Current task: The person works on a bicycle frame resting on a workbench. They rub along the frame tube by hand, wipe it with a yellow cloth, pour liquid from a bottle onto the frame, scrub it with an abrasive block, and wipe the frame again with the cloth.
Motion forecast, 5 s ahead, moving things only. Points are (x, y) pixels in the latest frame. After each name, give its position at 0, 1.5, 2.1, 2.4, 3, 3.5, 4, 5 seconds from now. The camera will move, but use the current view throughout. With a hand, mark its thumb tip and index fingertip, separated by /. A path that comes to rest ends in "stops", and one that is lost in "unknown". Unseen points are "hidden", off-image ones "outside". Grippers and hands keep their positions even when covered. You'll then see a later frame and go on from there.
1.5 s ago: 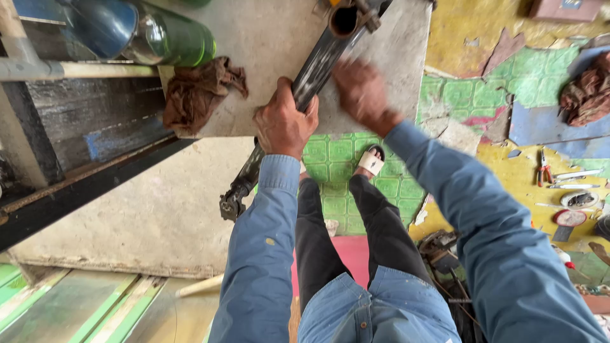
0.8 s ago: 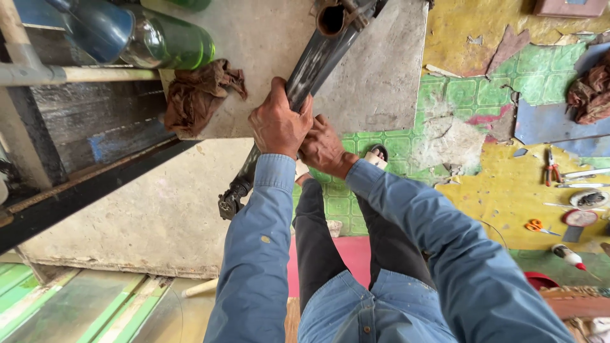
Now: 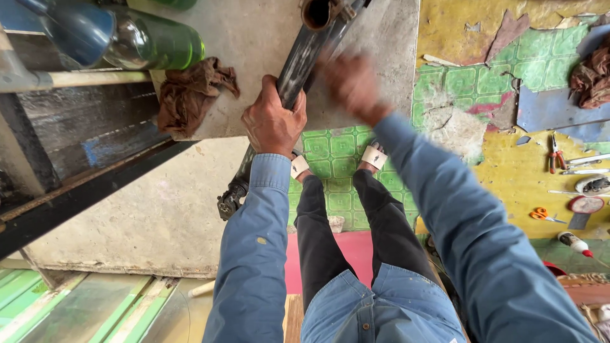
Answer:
right hand: (332, 76)/(317, 59) (325, 94)/(312, 71) (346, 51)/(341, 29) (347, 64)/(328, 44) (343, 53)/(329, 39) (299, 143)/(294, 135) (287, 152)/(282, 144) (358, 37)/(344, 20)

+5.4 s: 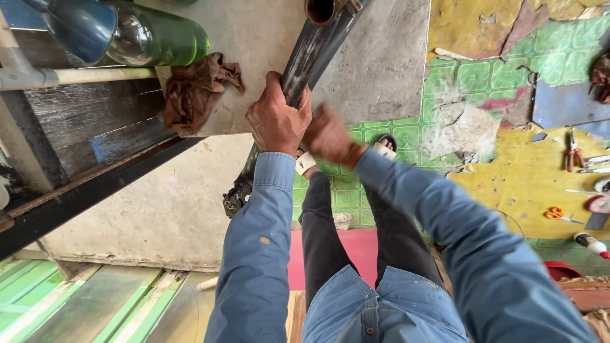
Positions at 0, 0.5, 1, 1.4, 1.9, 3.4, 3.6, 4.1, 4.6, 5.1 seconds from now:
right hand: (309, 137)/(309, 137) (301, 164)/(296, 148) (334, 83)/(319, 65) (355, 57)/(340, 41) (307, 134)/(305, 129) (358, 41)/(343, 29) (331, 93)/(320, 75) (368, 25)/(357, 15) (320, 111)/(312, 104) (298, 153)/(289, 141)

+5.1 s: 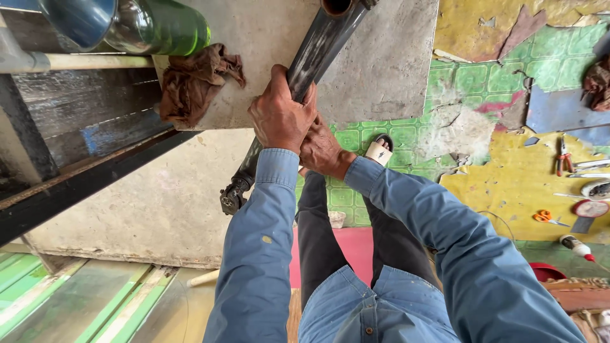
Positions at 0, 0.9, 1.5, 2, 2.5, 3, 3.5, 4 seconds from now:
right hand: (297, 149)/(288, 137) (356, 46)/(343, 40) (325, 95)/(316, 74) (299, 156)/(290, 142) (355, 55)/(346, 40) (373, 24)/(363, 11) (315, 116)/(310, 106) (298, 150)/(291, 134)

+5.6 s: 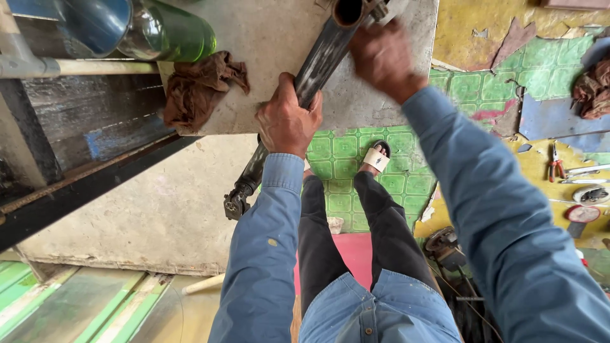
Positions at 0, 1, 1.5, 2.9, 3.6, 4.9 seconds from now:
right hand: (356, 50)/(354, 49) (333, 97)/(328, 70) (306, 158)/(298, 147) (323, 89)/(323, 65) (341, 53)/(341, 29) (347, 68)/(343, 45)

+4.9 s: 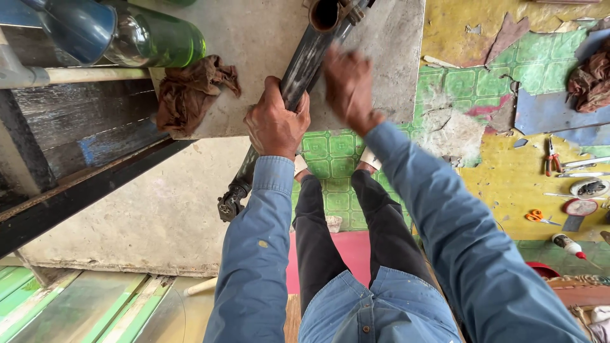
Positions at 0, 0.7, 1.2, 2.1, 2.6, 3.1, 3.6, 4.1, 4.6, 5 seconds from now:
black bicycle frame: (308, 56) (312, 57) (312, 61) (311, 65) (325, 62) (331, 66) (342, 63) (336, 60) (330, 55) (324, 61)
yellow cloth: hidden hidden hidden outside outside outside outside hidden outside (407, 32)
piece of sandpaper: hidden hidden hidden hidden (322, 62) (331, 29) stops
left hand: (301, 89)/(283, 89) (306, 93)/(286, 92) (307, 94)/(286, 95) (305, 98)/(286, 94) (313, 98)/(292, 97) (319, 103)/(300, 102) (326, 109)/(304, 100) (322, 103)/(302, 97) (317, 92)/(299, 90) (314, 97)/(294, 92)
right hand: (339, 68)/(334, 45) (339, 47)/(338, 32) (347, 50)/(340, 46) (310, 141)/(301, 135) (359, 73)/(354, 71) outside outside outside unknown

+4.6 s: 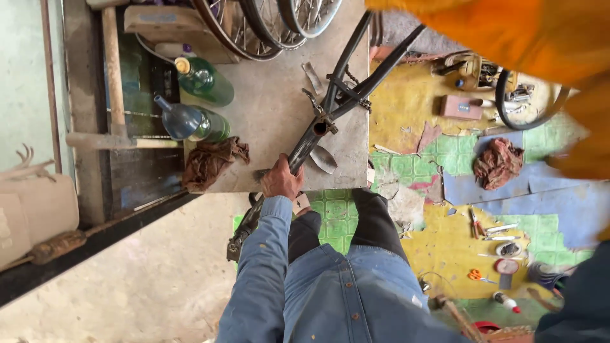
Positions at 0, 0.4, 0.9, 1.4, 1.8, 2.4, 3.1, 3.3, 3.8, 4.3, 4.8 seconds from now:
yellow cloth: (359, 91) (359, 132) (352, 136) (446, 139) (496, 201) (352, 146) (344, 157) (351, 151) (337, 163) (352, 152) (421, 183)

